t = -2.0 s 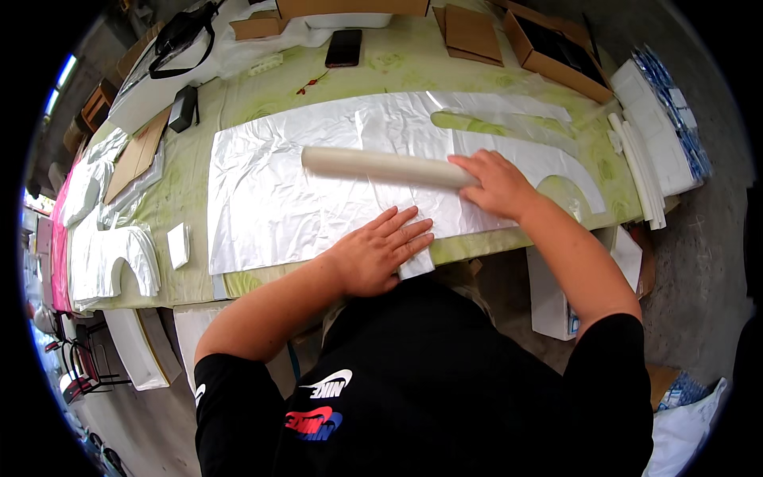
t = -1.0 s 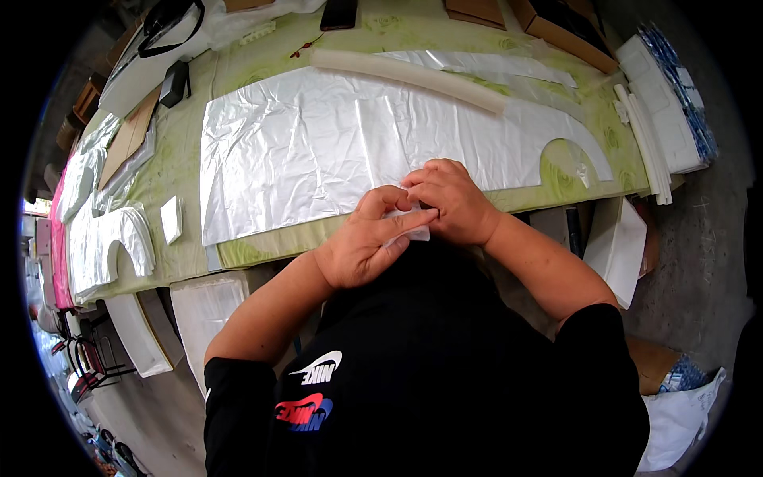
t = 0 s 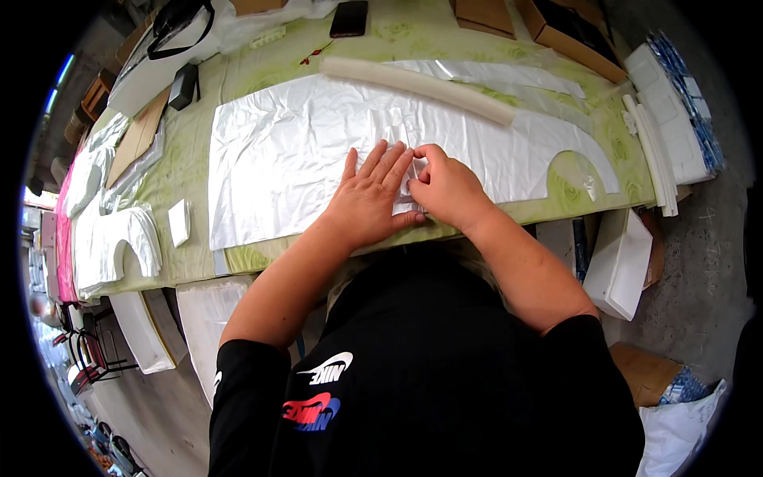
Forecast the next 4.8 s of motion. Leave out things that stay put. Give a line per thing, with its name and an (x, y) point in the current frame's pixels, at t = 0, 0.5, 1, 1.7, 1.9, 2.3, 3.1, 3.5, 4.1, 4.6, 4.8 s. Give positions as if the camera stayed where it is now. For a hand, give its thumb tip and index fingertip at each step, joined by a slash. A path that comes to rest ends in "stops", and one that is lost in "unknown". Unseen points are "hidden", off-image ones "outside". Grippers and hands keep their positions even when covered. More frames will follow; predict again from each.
folded white plastic apron: (397, 161) (411, 216) (405, 194) (403, 182) (410, 183) (408, 185) (364, 248) (349, 241) (180, 220) (185, 225) (195, 228)
left hand: (418, 213)/(408, 154) (382, 241)/(413, 203) (392, 219)/(392, 197) (386, 193)/(378, 167) (407, 204)/(410, 162) (392, 224)/(395, 190) (349, 252)/(344, 232) (328, 250)/(324, 226) (175, 215)/(173, 208) (199, 227)/(184, 219) (206, 234)/(191, 222)
right hand: (417, 182)/(418, 161) (441, 250)/(435, 224) (425, 204)/(430, 198) (427, 196)/(434, 197) (427, 199)/(433, 197) (420, 197)/(421, 165) (368, 228)/(364, 205) (368, 205)/(367, 195) (379, 217)/(376, 212) stops

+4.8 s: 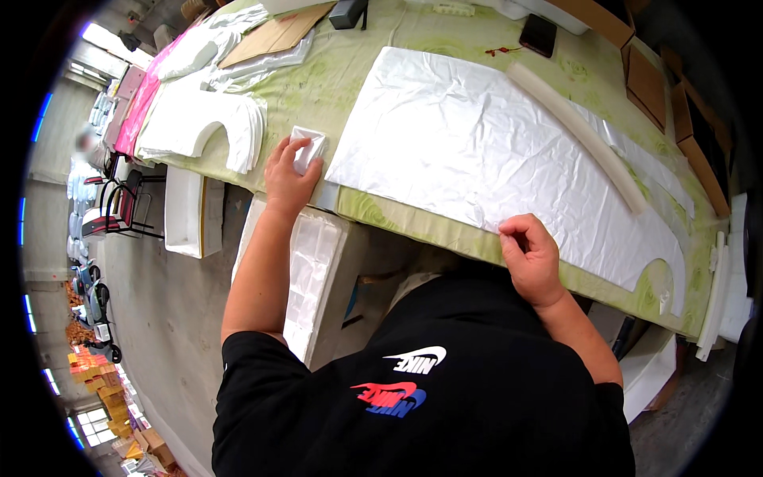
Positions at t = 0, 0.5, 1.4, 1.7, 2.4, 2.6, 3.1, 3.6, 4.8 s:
folded white plastic apron: (306, 149) (298, 176) (301, 201) (382, 207) (438, 227) (448, 211) (457, 223) (464, 241) (467, 238)
small stack of folded white plastic aprons: (309, 150) (302, 176) (300, 204) (364, 215) (414, 225) (375, 200) (313, 151) stops
left hand: (316, 160)/(304, 141) (319, 218)/(302, 172) (297, 207)/(299, 186) (347, 213)/(366, 196) (398, 216)/(430, 203) (353, 197)/(379, 176) (327, 163)/(312, 128) (327, 159)/(305, 124) (432, 204)/(474, 218)
right hand: (503, 238)/(503, 231) (504, 237)/(504, 232) (504, 239)/(504, 232) (441, 224)/(451, 189) (452, 205)/(453, 180) (470, 196)/(470, 171) (481, 220)/(487, 212) (493, 245)/(495, 239) (479, 243)/(489, 210)

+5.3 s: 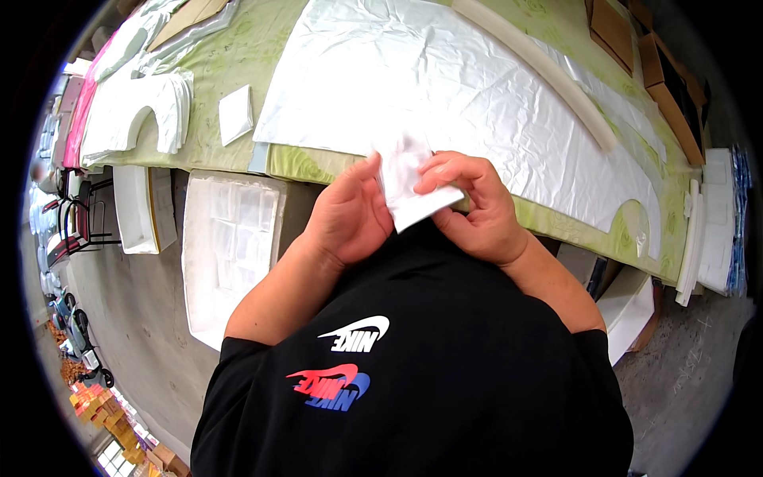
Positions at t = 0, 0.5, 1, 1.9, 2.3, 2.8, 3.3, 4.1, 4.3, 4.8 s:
folded white plastic apron: (414, 187) (412, 188) (422, 190) (404, 174) (400, 162) (420, 169) (394, 166) (409, 163) stops
left hand: (365, 147)/(413, 144) (395, 185)/(413, 154) (398, 203)/(424, 173) (395, 199)/(419, 151) (369, 123)/(413, 122) (326, 114)/(401, 114) (305, 100)/(384, 84) (399, 111)/(418, 81) (409, 110)/(423, 79) (408, 122)/(426, 105)
right hand: (428, 209)/(436, 187) (429, 218)/(429, 211) (434, 185)/(441, 174) (426, 188)/(437, 140) (431, 186)/(441, 144) (441, 189)/(459, 180) (443, 231)/(453, 209) (439, 209)/(445, 176) (432, 208)/(436, 173) (442, 204)/(441, 173)

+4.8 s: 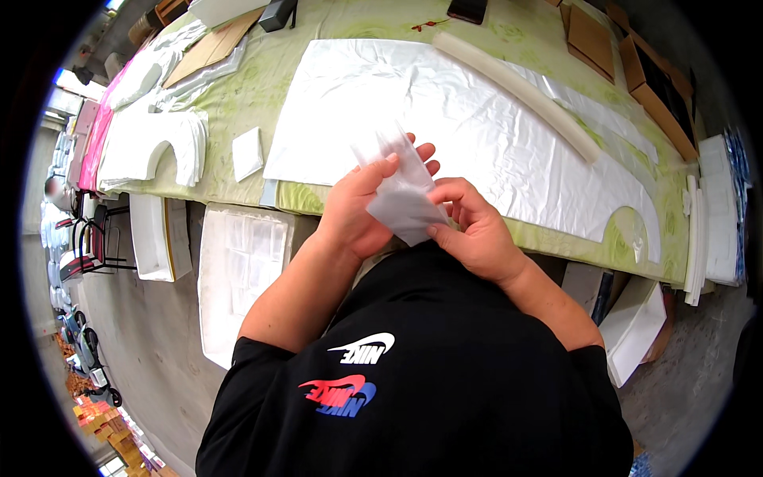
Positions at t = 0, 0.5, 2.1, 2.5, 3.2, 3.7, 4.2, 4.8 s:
folded white plastic apron: (401, 191) (397, 188) (405, 191) (409, 197) (410, 201) (396, 157) (393, 172) (390, 180)
left hand: (393, 157)/(412, 141) (337, 108)/(345, 99) (371, 210)/(396, 160) (391, 235)/(412, 178) (394, 218)/(408, 186) (391, 200)/(361, 145) (394, 206)/(393, 157) (403, 215)/(382, 164)
right hand: (430, 229)/(426, 201) (448, 236)/(443, 227) (442, 243)/(433, 232) (434, 243)/(426, 231) (444, 202)/(430, 181) (411, 176)/(416, 182) (409, 183)/(417, 187) (408, 198)/(421, 200)

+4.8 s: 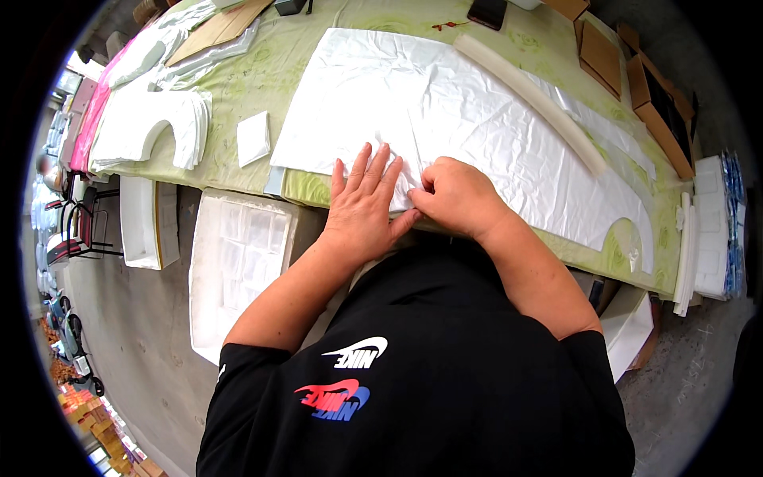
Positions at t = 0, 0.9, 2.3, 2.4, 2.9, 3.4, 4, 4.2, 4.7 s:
folded white plastic apron: (402, 176) (416, 215) (415, 181) (415, 177) (415, 171) (420, 172) (395, 218) (395, 236) (402, 232)
left hand: (413, 213)/(396, 160) (388, 230)/(409, 197) (395, 193)/(387, 194) (396, 189)/(386, 191) (397, 189)/(386, 184) (411, 194)/(422, 160) (379, 222)/(388, 220) (379, 223)/(391, 216) (381, 230)/(384, 217)
right hand: (420, 196)/(431, 199) (436, 209)/(435, 203) (428, 194)/(441, 197) (428, 190)/(442, 195) (427, 181)/(442, 189) (434, 179)/(439, 162) (415, 216)/(409, 186) (409, 227)/(406, 194) (413, 210)/(416, 200)

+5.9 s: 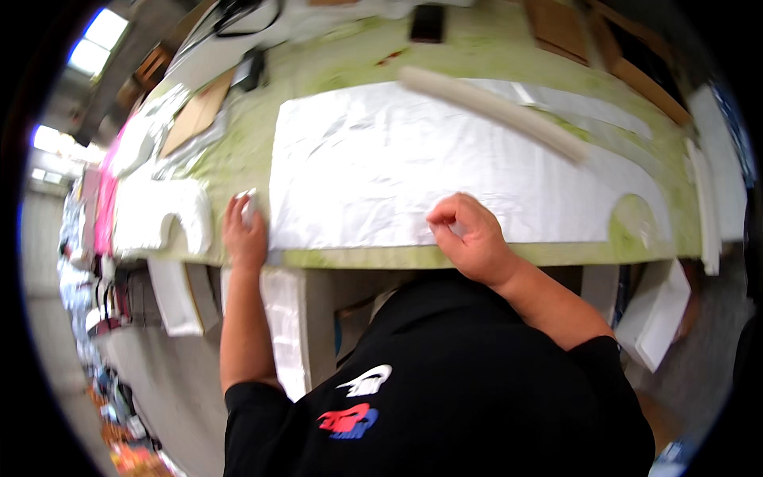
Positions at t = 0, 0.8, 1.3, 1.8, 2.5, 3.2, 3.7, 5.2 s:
white foam tube: (497, 110) (523, 166) (518, 172) (497, 179) stops
large flat white plastic apron: (441, 165) (441, 165) (441, 165) (441, 165) (491, 186) (514, 181) (510, 181) (478, 174)
left hand: (254, 213)/(245, 197) (242, 208)/(224, 198) (350, 180)/(340, 138) (568, 223)/(573, 201) (580, 225)/(573, 215) (575, 202)/(567, 201) (575, 199)/(568, 197) (473, 183)/(476, 136)
right hand: (440, 226)/(437, 217) (537, 252)/(553, 203) (522, 258)/(544, 210) (558, 265)/(562, 240) (580, 268)/(586, 252) (608, 228)/(617, 216) (590, 230)/(593, 213) (618, 204)/(628, 188)

